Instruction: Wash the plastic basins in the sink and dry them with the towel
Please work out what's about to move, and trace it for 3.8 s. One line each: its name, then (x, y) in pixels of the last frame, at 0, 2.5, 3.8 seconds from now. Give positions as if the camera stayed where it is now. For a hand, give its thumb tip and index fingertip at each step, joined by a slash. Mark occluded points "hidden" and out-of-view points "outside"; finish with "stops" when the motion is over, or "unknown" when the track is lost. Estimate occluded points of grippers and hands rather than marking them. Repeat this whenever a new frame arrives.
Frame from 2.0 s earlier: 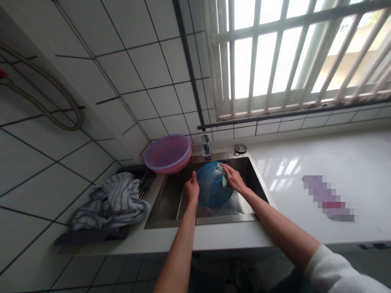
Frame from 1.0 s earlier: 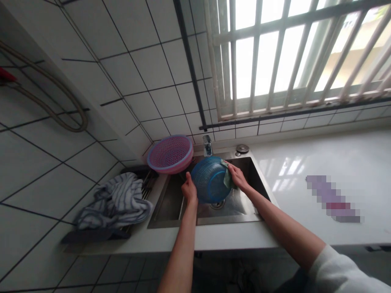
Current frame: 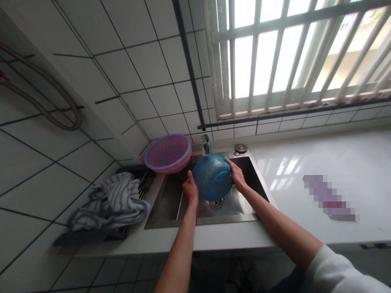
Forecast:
blue plastic mesh basin: (213, 177) (203, 177) (164, 144)
small green scrubbing cloth: (229, 166) (211, 170) hidden
left hand: (190, 171)/(197, 183) (181, 177)/(188, 181) (164, 145)/(157, 148)
right hand: (231, 162)/(227, 159) (222, 174)/(215, 171) (224, 172)/(229, 179)

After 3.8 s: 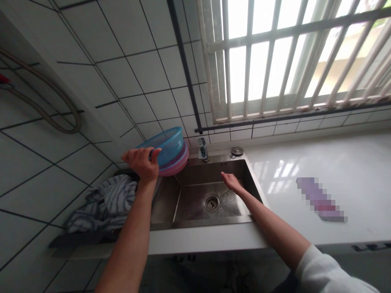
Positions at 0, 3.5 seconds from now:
blue plastic mesh basin: (161, 147) (148, 169)
striped white and gray towel: (105, 205) (191, 161)
right hand: (220, 175)/(225, 182) (237, 137)/(237, 117)

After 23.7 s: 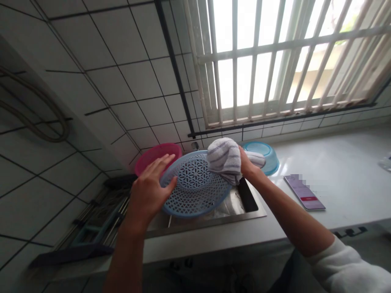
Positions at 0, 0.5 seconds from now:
striped white and gray towel: (227, 158) (211, 163)
lavender perforated plastic basket: (195, 183) (204, 190)
left hand: (179, 176)/(175, 155) (189, 168)/(190, 161)
right hand: (215, 156)/(217, 158) (211, 162)/(210, 163)

